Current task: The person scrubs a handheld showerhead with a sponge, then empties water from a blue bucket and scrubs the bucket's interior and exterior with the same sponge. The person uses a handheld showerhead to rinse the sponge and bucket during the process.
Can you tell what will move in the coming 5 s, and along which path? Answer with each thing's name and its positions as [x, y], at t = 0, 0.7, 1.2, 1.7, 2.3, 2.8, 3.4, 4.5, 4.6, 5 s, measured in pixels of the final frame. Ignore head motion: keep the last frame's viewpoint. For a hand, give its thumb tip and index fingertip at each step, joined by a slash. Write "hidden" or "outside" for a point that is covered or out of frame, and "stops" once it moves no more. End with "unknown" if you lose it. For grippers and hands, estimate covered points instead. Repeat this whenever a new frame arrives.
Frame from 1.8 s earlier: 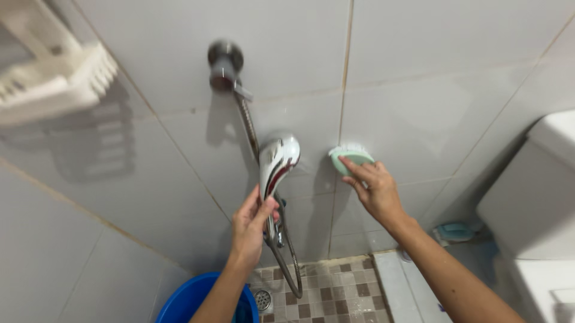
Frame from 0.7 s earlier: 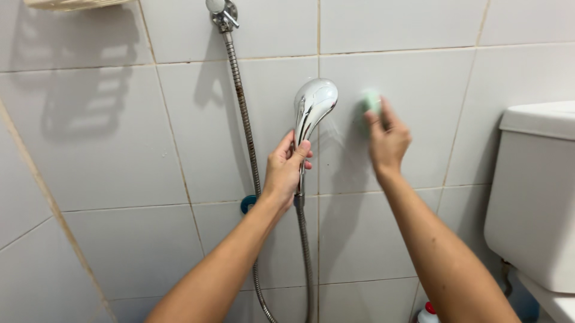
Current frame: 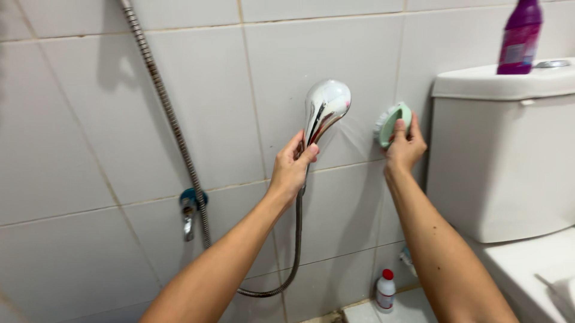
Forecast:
chrome handheld showerhead: [323, 111] [366, 71] [354, 137] [343, 160] [245, 209] [191, 238] [210, 259] [272, 267] [274, 265] [279, 265]
pale green scrub brush: [394, 124] [410, 75] [389, 165] [396, 176] [297, 175] [247, 196] [243, 253] [325, 280] [342, 275] [343, 278]
left hand: [316, 148]/[312, 132] [360, 103]/[354, 86] [350, 164]/[346, 149] [337, 191]/[332, 174] [243, 241]/[239, 227] [192, 273]/[194, 260] [207, 291]/[202, 275] [266, 295]/[260, 283] [268, 294]/[263, 282] [273, 292]/[270, 280]
right hand: [383, 126]/[397, 118] [406, 72]/[420, 58] [391, 162]/[403, 151] [398, 176]/[407, 162] [295, 197]/[292, 179] [249, 218]/[240, 205] [241, 275]/[229, 264] [330, 297]/[312, 291] [339, 293]/[327, 288] [335, 292]/[327, 289]

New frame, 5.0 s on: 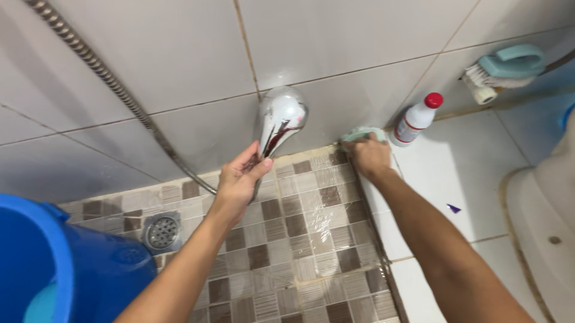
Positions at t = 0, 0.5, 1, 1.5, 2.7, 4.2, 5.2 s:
chrome handheld showerhead: [279, 122] [283, 120] [299, 123] [258, 121] outside outside outside
pale green scrub brush: [363, 137] [338, 144] [348, 158] [318, 138] [36, 73] outside outside
left hand: [269, 161]/[264, 142] [274, 159]/[264, 140] [287, 162]/[277, 141] [255, 163]/[257, 153] outside outside outside
right hand: [348, 154]/[338, 148] [338, 155]/[330, 144] [347, 157]/[350, 141] [314, 155]/[309, 144] [39, 98]/[47, 62] outside outside

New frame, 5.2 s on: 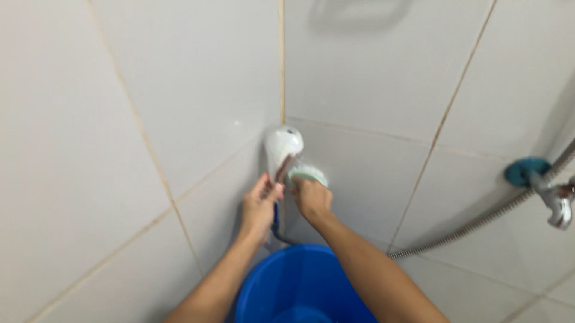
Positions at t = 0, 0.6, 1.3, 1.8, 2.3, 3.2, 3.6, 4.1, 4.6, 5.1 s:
chrome handheld showerhead: [281, 153] [288, 19] outside outside outside [507, 74] [543, 151] [548, 163] [538, 148] [502, 149]
pale green scrub brush: [306, 177] [333, 38] outside outside outside outside outside outside outside [543, 285]
left hand: [279, 184]/[271, 171] [291, 73]/[283, 46] [366, 54]/[359, 18] [470, 49]/[468, 7] outside [513, 124]/[503, 97] [550, 163]/[559, 145] [531, 165]/[560, 154] [518, 176]/[535, 150] [447, 195]/[451, 172]
right hand: [293, 185]/[292, 173] [320, 44]/[326, 26] outside outside outside outside outside outside outside [541, 295]/[544, 271]

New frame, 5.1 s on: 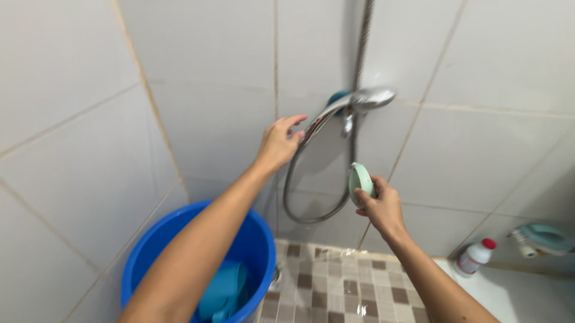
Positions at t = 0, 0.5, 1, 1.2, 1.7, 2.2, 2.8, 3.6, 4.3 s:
pale green scrub brush: [360, 184] [312, 219] [352, 230] [377, 228] [406, 230] [412, 250] [414, 239] [417, 223] [439, 234]
large blue bucket: [202, 267] [208, 257] [254, 266] [298, 271] [335, 275] [333, 274] [332, 276] [355, 280] [414, 288]
turquoise water dipper: [223, 289] [223, 289] [223, 289] [223, 289] [223, 289] [338, 285] [312, 233] [290, 231] [297, 247]
left hand: [301, 134]/[302, 117] [152, 249]/[148, 223] [182, 262]/[182, 235] [228, 255]/[231, 229] outside/[320, 311] [305, 299]/[310, 278] [252, 266]/[266, 240] [240, 270]/[253, 245] [258, 289]/[268, 269]
right hand: [357, 189]/[363, 177] [312, 231]/[319, 211] [354, 239]/[359, 223] [376, 235]/[384, 219] [406, 241]/[413, 228] [400, 244]/[402, 239] [389, 262]/[407, 257] [404, 252]/[408, 230] [421, 285]/[420, 254]

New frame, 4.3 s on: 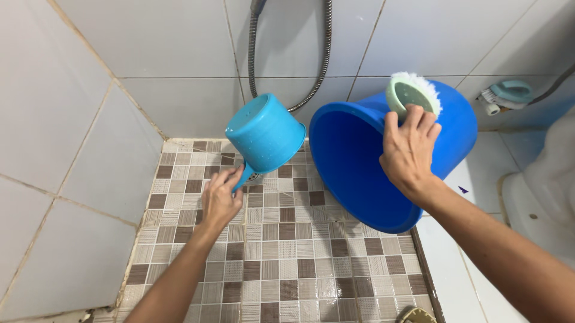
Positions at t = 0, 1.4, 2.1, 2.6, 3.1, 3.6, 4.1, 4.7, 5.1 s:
pale green scrub brush: [412, 97] [382, 90] [378, 128] [329, 118] [311, 161] [275, 185] [277, 185] [312, 170] [275, 198]
large blue bucket: [386, 154] [310, 152] [298, 157] [297, 158] [296, 162] [302, 156] [304, 164] [301, 172] [303, 175]
turquoise water dipper: [265, 135] [205, 136] [186, 173] stops
left hand: [236, 190]/[241, 170] [203, 184]/[195, 172] [185, 203]/[175, 200] [234, 151]/[221, 149] [250, 135]/[241, 111] [262, 128]/[271, 94] [264, 133]/[279, 101] [261, 131]/[277, 101] [275, 129]/[296, 104]
right hand: [392, 151]/[393, 121] [366, 120]/[370, 101] [357, 141]/[366, 137] [341, 122]/[346, 101] [311, 168]/[307, 151] [273, 191]/[267, 177] [276, 187]/[274, 177] [310, 176]/[304, 164] [274, 208]/[279, 185]

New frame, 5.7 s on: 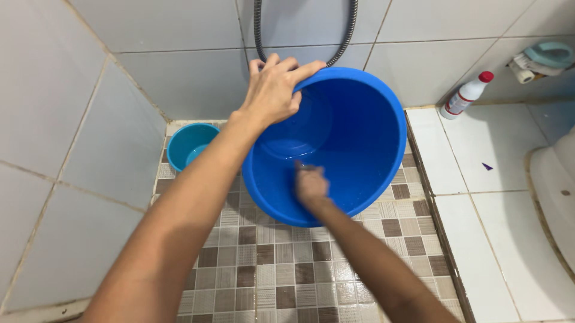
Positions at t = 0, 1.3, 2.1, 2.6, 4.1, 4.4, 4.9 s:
pale green scrub brush: [306, 170] [348, 177] [346, 170] [342, 156] [291, 188] [354, 159] [338, 170]
large blue bucket: [323, 147] [402, 155] [330, 159] [324, 138] [333, 148] [334, 143] [329, 149]
left hand: [296, 91]/[322, 63] [328, 164]/[320, 162] [304, 124]/[295, 112] [280, 77]/[271, 73] [279, 114]/[271, 92] [280, 114]/[270, 93] [272, 115]/[264, 96]
right hand: [303, 180]/[299, 161] [343, 182]/[357, 163] [348, 181]/[339, 156] [343, 166]/[337, 143] [291, 203]/[299, 173] [350, 178]/[345, 149] [334, 179]/[330, 156]

